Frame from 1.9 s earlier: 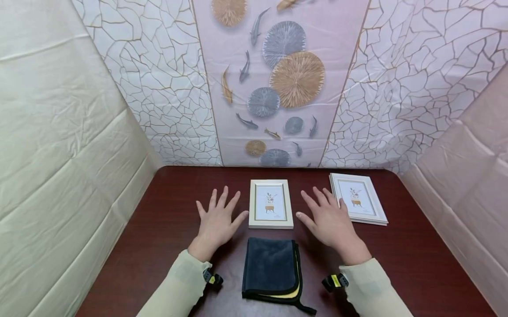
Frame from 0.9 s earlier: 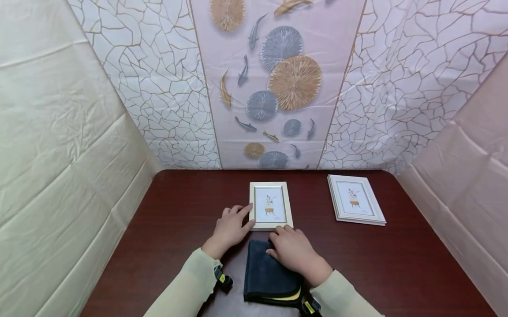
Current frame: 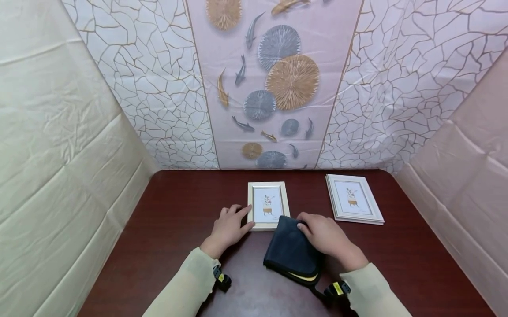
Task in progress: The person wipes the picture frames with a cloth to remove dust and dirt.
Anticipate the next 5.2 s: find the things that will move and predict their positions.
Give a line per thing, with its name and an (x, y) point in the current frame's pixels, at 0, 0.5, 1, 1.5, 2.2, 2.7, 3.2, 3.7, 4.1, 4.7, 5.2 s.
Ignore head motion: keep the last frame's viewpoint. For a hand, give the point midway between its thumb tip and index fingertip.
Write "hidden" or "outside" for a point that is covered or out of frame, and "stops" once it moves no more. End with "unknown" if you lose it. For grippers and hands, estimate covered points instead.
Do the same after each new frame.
dark gray cloth with yellow underside: (294, 248) (302, 244) (302, 245) (299, 244) (296, 229) (295, 221) (293, 212) (292, 206) (291, 202) stops
right hand: (301, 223) (308, 219) (297, 224) (293, 225) (290, 214) (289, 206) (288, 197) (286, 191) (286, 188) stops

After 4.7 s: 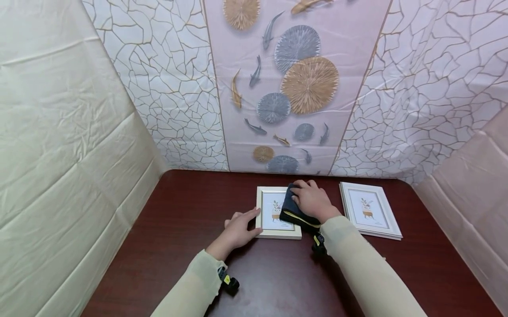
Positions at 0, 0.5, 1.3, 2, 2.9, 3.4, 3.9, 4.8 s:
dark gray cloth with yellow underside: (303, 208) (302, 207) (296, 203) (287, 201) (283, 200) (283, 200) (288, 201) (300, 205)
right hand: (296, 192) (295, 193) (287, 192) (275, 192) (271, 192) (273, 193) (278, 192) (292, 192)

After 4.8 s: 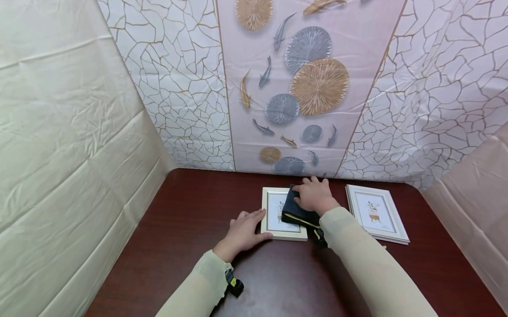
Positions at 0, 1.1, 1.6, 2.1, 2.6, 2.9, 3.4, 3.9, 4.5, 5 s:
dark gray cloth with yellow underside: (306, 207) (308, 214) (309, 222) (310, 233) (313, 244) (313, 248) (314, 253) (314, 254) (315, 251) (313, 248)
right hand: (298, 194) (302, 198) (303, 204) (304, 214) (306, 225) (307, 228) (308, 233) (308, 234) (305, 229) (302, 228)

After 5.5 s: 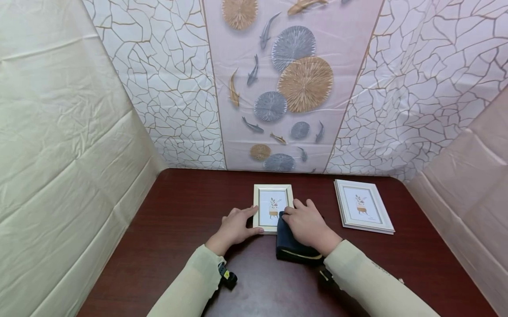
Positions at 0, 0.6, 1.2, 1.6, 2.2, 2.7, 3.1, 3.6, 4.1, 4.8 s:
dark gray cloth with yellow underside: (301, 236) (296, 227) (295, 217) (294, 212) (293, 211) (289, 209) (285, 208) (282, 206) (281, 207) (283, 220)
right hand: (291, 218) (288, 210) (287, 201) (287, 197) (286, 195) (281, 195) (275, 196) (271, 196) (272, 197) (271, 209)

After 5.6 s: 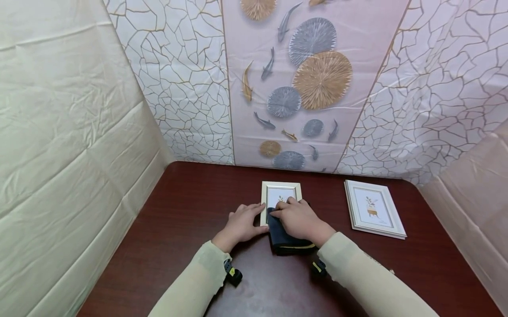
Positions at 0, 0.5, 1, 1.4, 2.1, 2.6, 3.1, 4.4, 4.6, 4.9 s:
dark gray cloth with yellow underside: (292, 230) (297, 232) (299, 232) (300, 233) (303, 236) (309, 242) (316, 247) (302, 247) (295, 245) (294, 245)
right hand: (279, 215) (286, 216) (290, 216) (290, 215) (294, 219) (300, 223) (308, 227) (290, 228) (284, 227) (283, 227)

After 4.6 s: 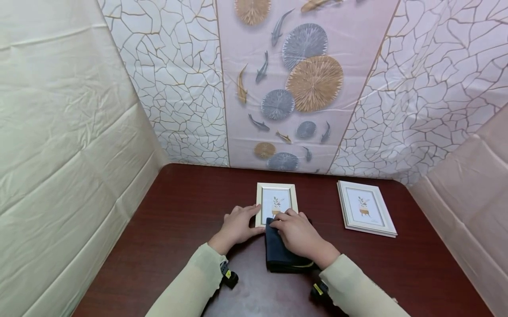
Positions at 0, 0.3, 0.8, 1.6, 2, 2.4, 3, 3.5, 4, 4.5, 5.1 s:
dark gray cloth with yellow underside: (290, 245) (289, 244) (295, 246) (306, 248) (307, 251) (308, 258) (307, 262) (290, 265) (279, 265) stops
left hand: (269, 215) (269, 215) (269, 215) (269, 215) (269, 215) (269, 216) (269, 215) (269, 215) (269, 215) (269, 215) (280, 226)
right hand: (279, 227) (278, 227) (286, 228) (296, 230) (297, 233) (298, 241) (293, 244) (277, 247) (267, 246) (287, 220) (298, 211)

